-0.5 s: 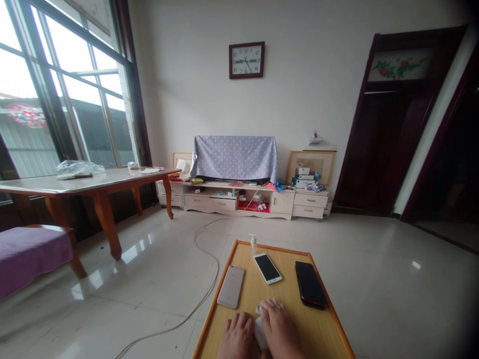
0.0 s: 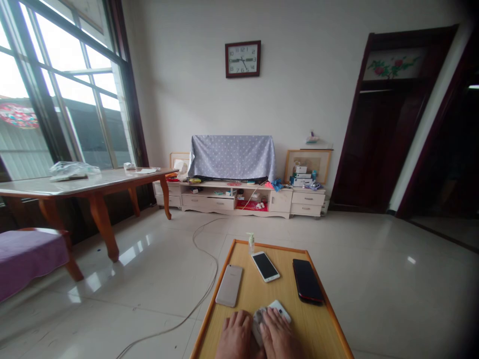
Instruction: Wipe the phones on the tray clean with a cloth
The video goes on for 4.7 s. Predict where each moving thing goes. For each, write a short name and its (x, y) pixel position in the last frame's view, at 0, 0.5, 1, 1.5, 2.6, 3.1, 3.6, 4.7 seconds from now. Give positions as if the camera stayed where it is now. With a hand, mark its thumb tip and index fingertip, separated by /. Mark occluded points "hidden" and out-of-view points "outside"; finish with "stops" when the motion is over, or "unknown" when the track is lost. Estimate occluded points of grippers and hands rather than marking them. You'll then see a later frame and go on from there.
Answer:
small white smartphone: (272, 319) (272, 318) (273, 317) (274, 315) (275, 321) (278, 322) (278, 320) (279, 336)
light grey wiping cloth: (261, 315) (258, 329) (256, 326) (254, 315) (285, 316) (288, 353) stops
left hand: (259, 342)/(255, 327) (260, 344)/(255, 326) (257, 340)/(256, 325) (253, 334)/(256, 322) (267, 346)/(261, 324) (266, 343)/(262, 322) (264, 340)/(261, 315) (256, 333)/(258, 332)
right hand: (260, 328)/(259, 316) (264, 337)/(262, 323) (259, 336)/(257, 324) (253, 327)/(251, 314) (288, 341)/(288, 318) (307, 337)/(300, 318) (291, 304)/(288, 308) (301, 338)/(299, 335)

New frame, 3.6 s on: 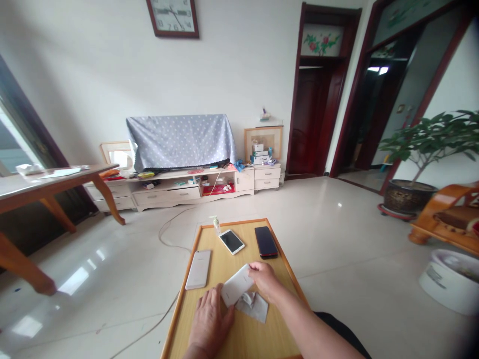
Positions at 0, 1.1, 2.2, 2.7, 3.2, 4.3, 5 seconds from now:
small white smartphone: (238, 285) (239, 296) (266, 252) (267, 246) stops
larger white-fronted smartphone: (231, 241) (231, 241) (231, 241) (231, 241) (231, 241) (232, 242) (231, 275)
left hand: (227, 306)/(223, 288) (219, 304)/(222, 302) (222, 297)/(218, 284) (224, 297)/(222, 286) (225, 297)/(222, 287) (221, 299)/(222, 294) (221, 304)/(220, 287)
right hand: (246, 269)/(246, 273) (252, 292)/(254, 290) (277, 258)/(278, 260) (276, 250)/(279, 254) (275, 249)/(279, 252) (233, 265)/(232, 250) (232, 307)/(227, 291)

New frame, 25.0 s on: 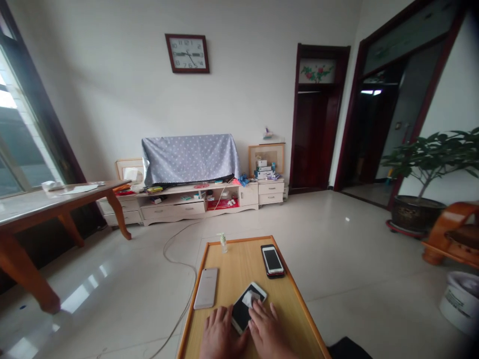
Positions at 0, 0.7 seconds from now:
larger white-fronted smartphone: (248, 306) (257, 305)
light grey wiping cloth: (251, 299) (273, 318)
left hand: (243, 329)/(233, 307) (250, 321)/(247, 330)
right hand: (251, 323)/(246, 311) (283, 331)/(275, 333)

